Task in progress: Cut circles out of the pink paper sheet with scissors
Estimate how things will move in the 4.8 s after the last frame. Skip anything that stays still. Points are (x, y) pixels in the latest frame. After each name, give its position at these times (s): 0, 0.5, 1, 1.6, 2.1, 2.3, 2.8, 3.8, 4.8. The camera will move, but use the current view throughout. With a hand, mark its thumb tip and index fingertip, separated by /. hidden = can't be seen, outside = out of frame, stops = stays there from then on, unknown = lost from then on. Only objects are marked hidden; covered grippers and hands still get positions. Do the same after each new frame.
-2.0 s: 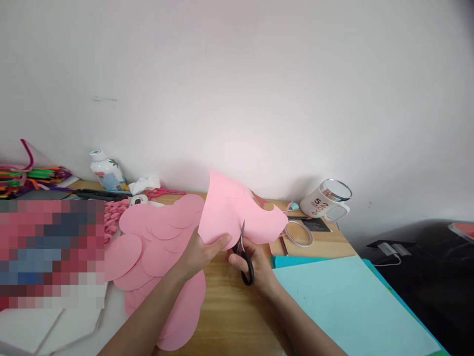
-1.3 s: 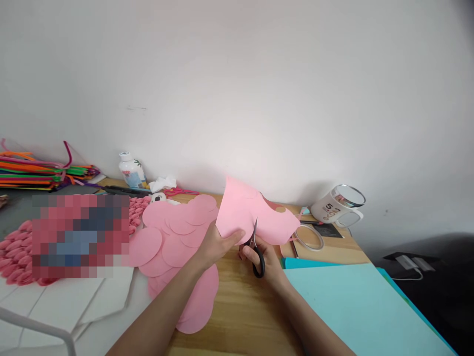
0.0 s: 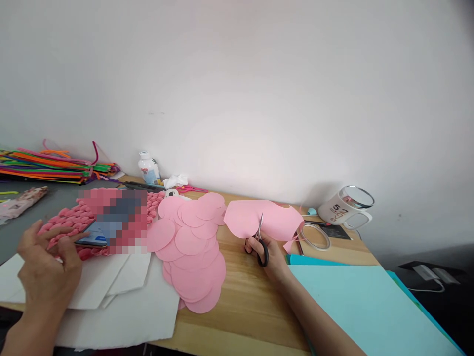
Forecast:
pink paper sheet: (263, 220) (263, 219) (271, 214) (268, 214) (263, 214) stops
left hand: (72, 243)/(40, 214) (115, 221)/(107, 208) (244, 216)/(243, 215) (238, 209)/(232, 213) (253, 216)/(251, 222) (249, 221)/(245, 225) (247, 221)/(243, 221) (248, 222)/(245, 217) (247, 220)/(244, 218)

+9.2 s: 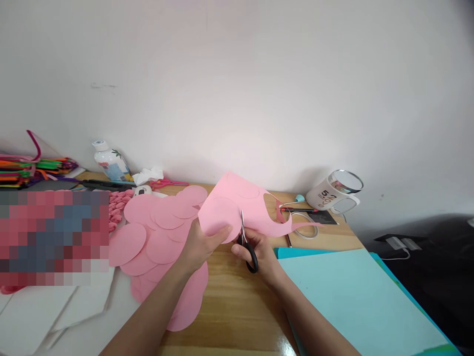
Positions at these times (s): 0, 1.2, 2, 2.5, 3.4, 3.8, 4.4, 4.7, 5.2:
pink paper sheet: (243, 207) (242, 210) (245, 205) (247, 206) (248, 206) (251, 206) (267, 208) (267, 208) (271, 212)

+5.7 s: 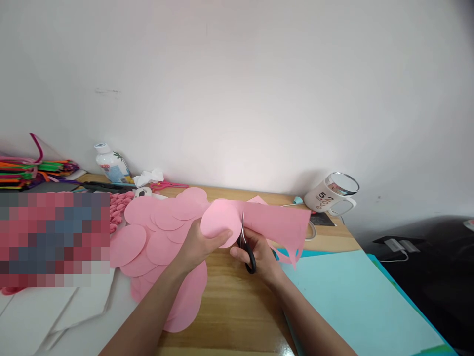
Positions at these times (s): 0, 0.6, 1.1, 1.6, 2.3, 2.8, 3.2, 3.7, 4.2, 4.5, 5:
pink paper sheet: (277, 223) (278, 224) (278, 223) (278, 227) (277, 231) (275, 235) (275, 234) (275, 232) (273, 229) stops
left hand: (232, 233)/(229, 222) (230, 232)/(229, 223) (229, 231)/(227, 221) (226, 227)/(223, 223) (232, 235)/(229, 237) (230, 235)/(230, 231) (229, 235)/(228, 227) (228, 233)/(226, 227) (230, 235)/(230, 228) (230, 234)/(229, 222) (228, 235)/(231, 221)

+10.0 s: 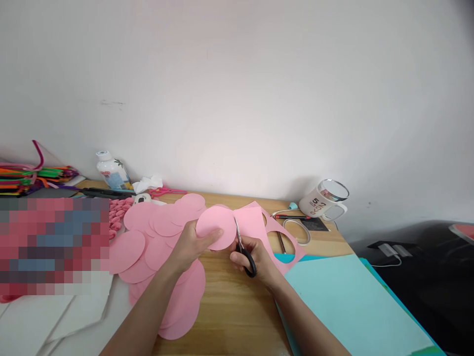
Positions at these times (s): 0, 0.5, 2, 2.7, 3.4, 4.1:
left hand: (223, 234)/(224, 226) (225, 237)/(225, 234) (223, 236)/(219, 237) (220, 231)/(217, 235) stops

